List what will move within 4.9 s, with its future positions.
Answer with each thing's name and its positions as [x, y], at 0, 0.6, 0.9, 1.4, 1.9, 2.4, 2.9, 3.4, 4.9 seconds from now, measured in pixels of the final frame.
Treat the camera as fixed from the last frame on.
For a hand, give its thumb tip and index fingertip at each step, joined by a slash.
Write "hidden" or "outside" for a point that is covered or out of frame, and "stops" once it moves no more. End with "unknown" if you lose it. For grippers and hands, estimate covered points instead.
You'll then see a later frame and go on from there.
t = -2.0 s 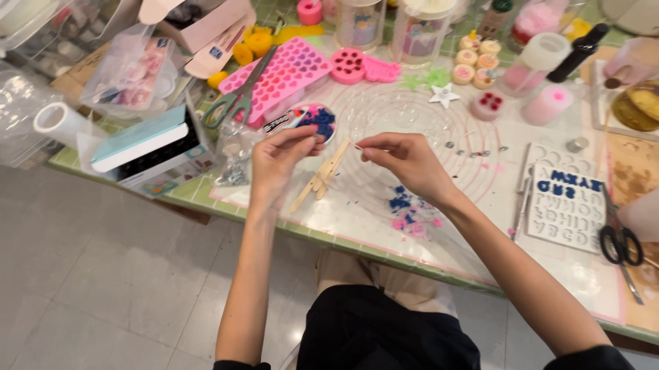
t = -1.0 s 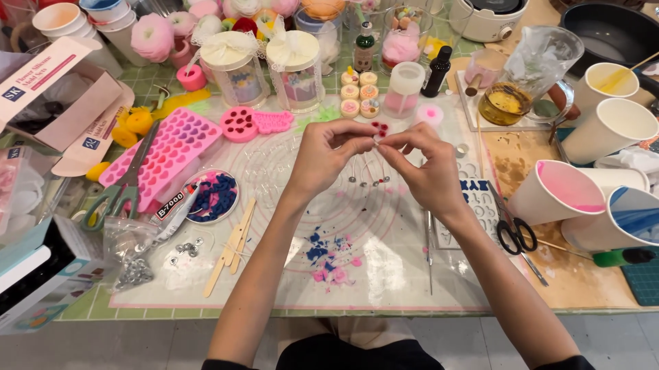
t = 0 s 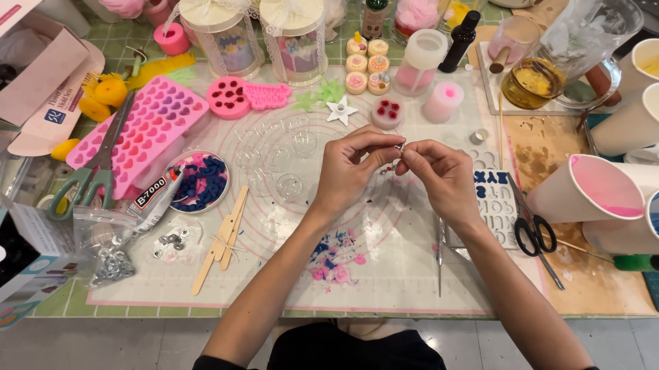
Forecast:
glass pitcher of melted yellow wax: [560, 58] [560, 58] [560, 58] [560, 58] [560, 58] [560, 58] [560, 58] [576, 64] [539, 85]
short white candle wick: [402, 147] [403, 156] [405, 160] [402, 164] [405, 154] [420, 147] [439, 138] [564, 99] hidden
left hand: [395, 154]/[402, 141] [400, 164]/[405, 151] [399, 168]/[409, 151] [397, 169]/[398, 165] [400, 171]/[400, 170] [389, 163]/[390, 160] [422, 139]/[423, 138] [547, 96]/[541, 93] [521, 85]/[522, 86]
right hand: [409, 155]/[401, 155] [410, 157]/[397, 160] [412, 160]/[395, 159] [411, 165]/[399, 171] [410, 168]/[400, 176] [500, 124]/[497, 100] [633, 71]/[611, 82] [612, 79]/[597, 95] [575, 128]/[579, 118]

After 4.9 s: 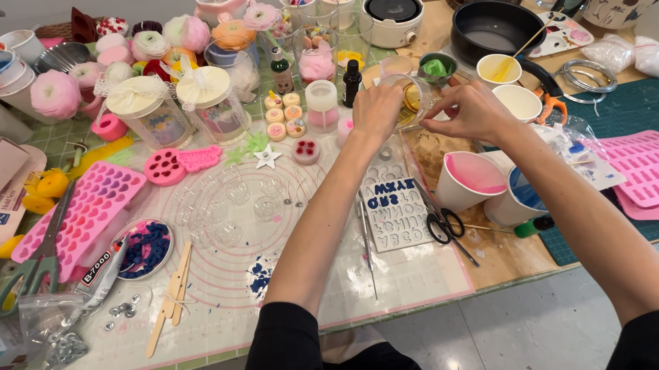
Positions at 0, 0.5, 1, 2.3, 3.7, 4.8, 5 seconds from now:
glass pitcher of melted yellow wax: [405, 99] [429, 77] [438, 72] [377, 93] stops
short white candle wick: hidden [385, 83] [329, 114] [285, 181] [276, 192] stops
left hand: [388, 102]/[389, 103] [381, 82]/[379, 82] [320, 117]/[324, 118] [274, 178]/[277, 182] [273, 191]/[276, 195] stops
right hand: [426, 126]/[428, 118] [441, 91]/[438, 92] [446, 83]/[453, 92] [282, 185]/[282, 175] [279, 196]/[276, 184] [293, 188]/[290, 190] [294, 191]/[289, 191]

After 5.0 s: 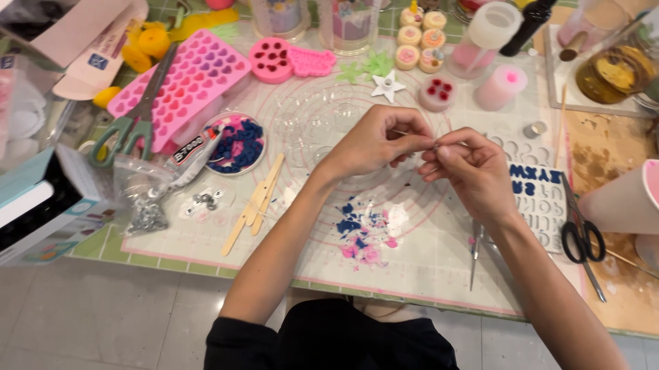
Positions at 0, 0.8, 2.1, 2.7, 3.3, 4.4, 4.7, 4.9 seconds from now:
short white candle wick: [428, 140] [439, 121] [435, 133] stops
left hand: [429, 143]/[425, 146] [439, 139]/[434, 135] [431, 141]/[426, 142] stops
right hand: [445, 150]/[438, 148] [453, 141]/[447, 134] [445, 148]/[435, 138] [445, 150]/[436, 140] [445, 150]/[436, 141] [450, 144]/[434, 132] [445, 148]/[438, 139] [444, 148]/[438, 141]

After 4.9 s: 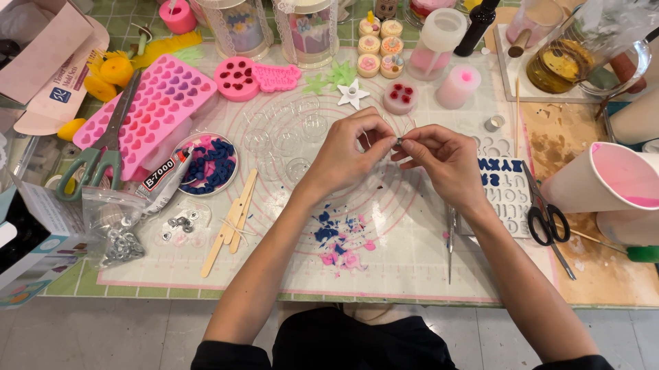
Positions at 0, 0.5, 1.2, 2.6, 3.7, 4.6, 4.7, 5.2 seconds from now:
short white candle wick: [396, 134] [421, 130] [422, 137] [415, 130] stops
small metal wick tab: [398, 142] [425, 141] [426, 150] [421, 144] stops
short white candle wick: hidden hidden hidden [227, 233] [336, 200] [339, 222] [341, 222] [347, 231]
small metal wick tab: hidden hidden hidden hidden [178, 234] [335, 222] [338, 227] [346, 229]
left hand: [393, 141]/[388, 142] [378, 115]/[375, 117] [379, 116]/[376, 118] [182, 237]/[177, 233] [169, 233]/[165, 236] [329, 225]/[329, 216] [332, 228]/[331, 221] [341, 237]/[339, 230]
right hand: [408, 144]/[402, 139] [432, 143]/[434, 139] [428, 149]/[425, 137] [234, 237]/[236, 224] [345, 199]/[337, 195] [351, 223]/[344, 220] [354, 222]/[347, 221] [360, 230]/[353, 231]

